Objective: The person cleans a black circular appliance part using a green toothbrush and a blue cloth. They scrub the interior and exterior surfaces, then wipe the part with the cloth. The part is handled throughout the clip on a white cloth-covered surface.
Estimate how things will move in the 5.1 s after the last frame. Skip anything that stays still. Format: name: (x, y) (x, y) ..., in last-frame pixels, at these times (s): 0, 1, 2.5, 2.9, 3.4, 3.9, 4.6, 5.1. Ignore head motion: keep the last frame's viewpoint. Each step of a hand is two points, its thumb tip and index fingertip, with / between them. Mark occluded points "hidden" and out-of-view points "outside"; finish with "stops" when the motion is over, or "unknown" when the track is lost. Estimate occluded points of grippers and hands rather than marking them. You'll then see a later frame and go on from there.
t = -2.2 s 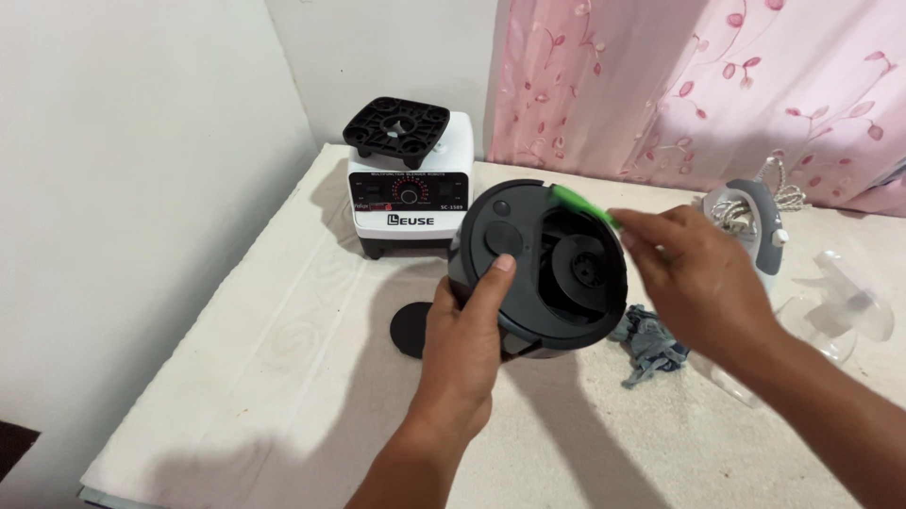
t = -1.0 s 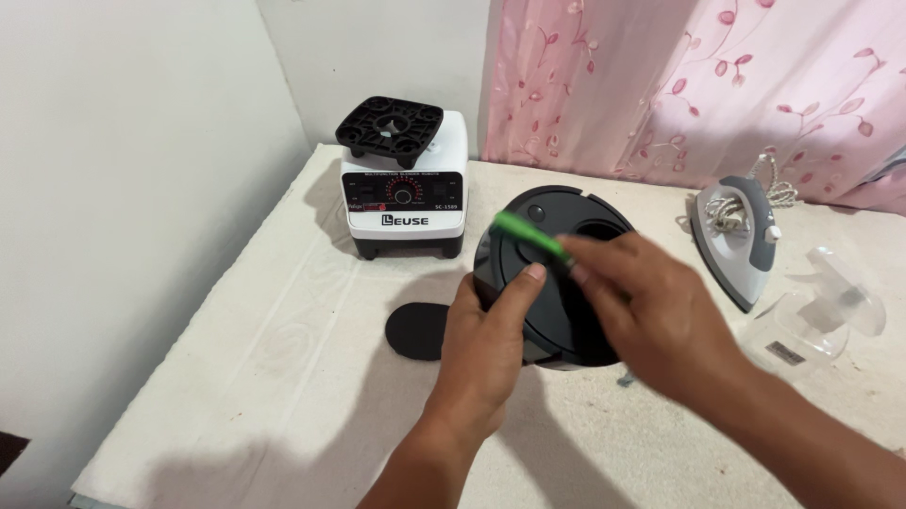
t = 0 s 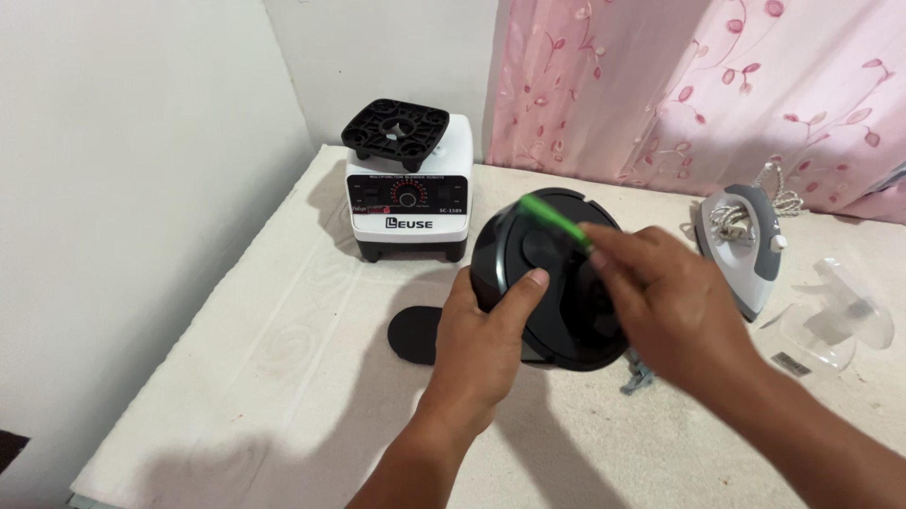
black circular appliance part: (552, 279) (554, 280) (566, 292) (569, 294) (566, 295) (535, 298) (527, 326) (548, 324)
green toothbrush: (582, 238) (593, 233) (611, 245) (607, 244) (618, 251) (652, 273) (638, 411) (638, 411)
blue cloth: (637, 370) (637, 370) (637, 370) (637, 370) (637, 370) (637, 370) (642, 339) (678, 302)
left hand: (540, 274)/(525, 275) (540, 275)/(523, 278) (552, 287)/(533, 288) (563, 289)/(540, 293) (560, 291)/(535, 290) (528, 297)/(509, 298) (518, 322)/(488, 328) (535, 317)/(521, 320)
right hand: (600, 260)/(590, 233) (614, 257)/(603, 232) (624, 259)/(626, 266) (620, 255)/(621, 259) (627, 262)/(626, 267) (665, 295)/(660, 291) (640, 355)/(653, 313) (678, 293)/(662, 297)

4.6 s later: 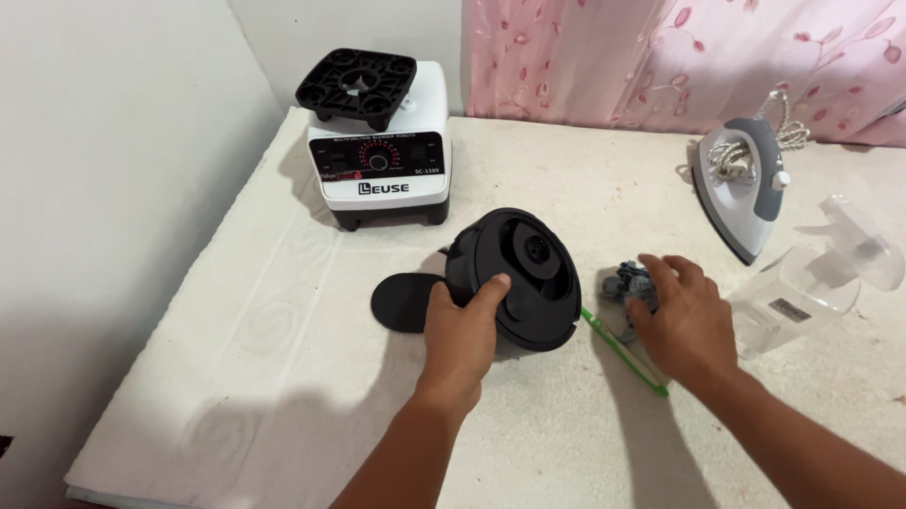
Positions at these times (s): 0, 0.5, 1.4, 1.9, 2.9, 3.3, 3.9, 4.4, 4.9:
black circular appliance part: (514, 280) (534, 277) (577, 279) (562, 232) (671, 233) (665, 228) (662, 208) (671, 205) (673, 207)
blue cloth: (628, 290) (659, 256) (601, 179) (713, 202) (820, 261) (795, 259) (800, 237) (799, 248) (798, 254)
clear spray bottle: (803, 290) (803, 290) (803, 290) (803, 290) (803, 290) (795, 290) (841, 299) (841, 322) (834, 325)
left hand: (503, 277)/(474, 285) (518, 272)/(506, 275) (572, 266)/(537, 259) (548, 217)/(526, 237) (654, 236)/(625, 230) (638, 231)/(615, 225) (636, 211)/(620, 207) (647, 216)/(625, 213) (645, 220)/(628, 218)
right hand: (633, 300)/(647, 256) (671, 235)/(655, 239) (616, 151)/(625, 167) (637, 156)/(602, 168) (799, 239)/(864, 172) (778, 283)/(804, 238) (789, 266)/(754, 172) (740, 257)/(702, 198) (743, 265)/(700, 203)

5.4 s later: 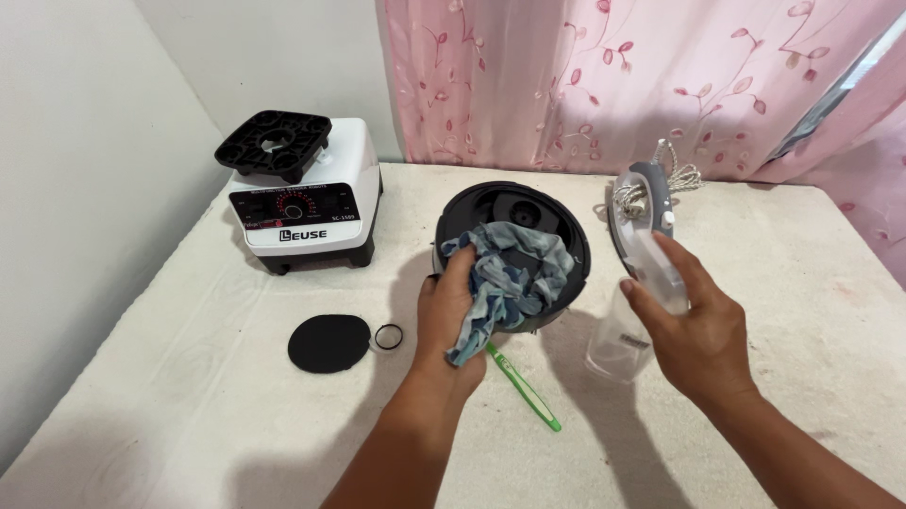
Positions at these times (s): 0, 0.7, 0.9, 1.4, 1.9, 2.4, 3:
black circular appliance part: (512, 256) (534, 251) (530, 249) (531, 265) (530, 278) (523, 262) (440, 284)
blue cloth: (507, 280) (501, 287) (497, 259) (494, 258) (523, 300) (493, 217) (470, 193)
clear spray bottle: (634, 314) (663, 297) stops
left hand: (468, 248)/(474, 258) (477, 243)/(488, 256) (483, 245)/(491, 255) (461, 239)/(487, 268) (474, 248)/(483, 269) (490, 236)/(484, 267) (429, 263)/(425, 278)
right hand: (627, 290)/(654, 240) (509, 327)/(513, 239) (514, 275)/(503, 208) (530, 296)/(504, 247) (549, 331)/(531, 274) (518, 254)/(513, 198) (478, 215)/(488, 174)

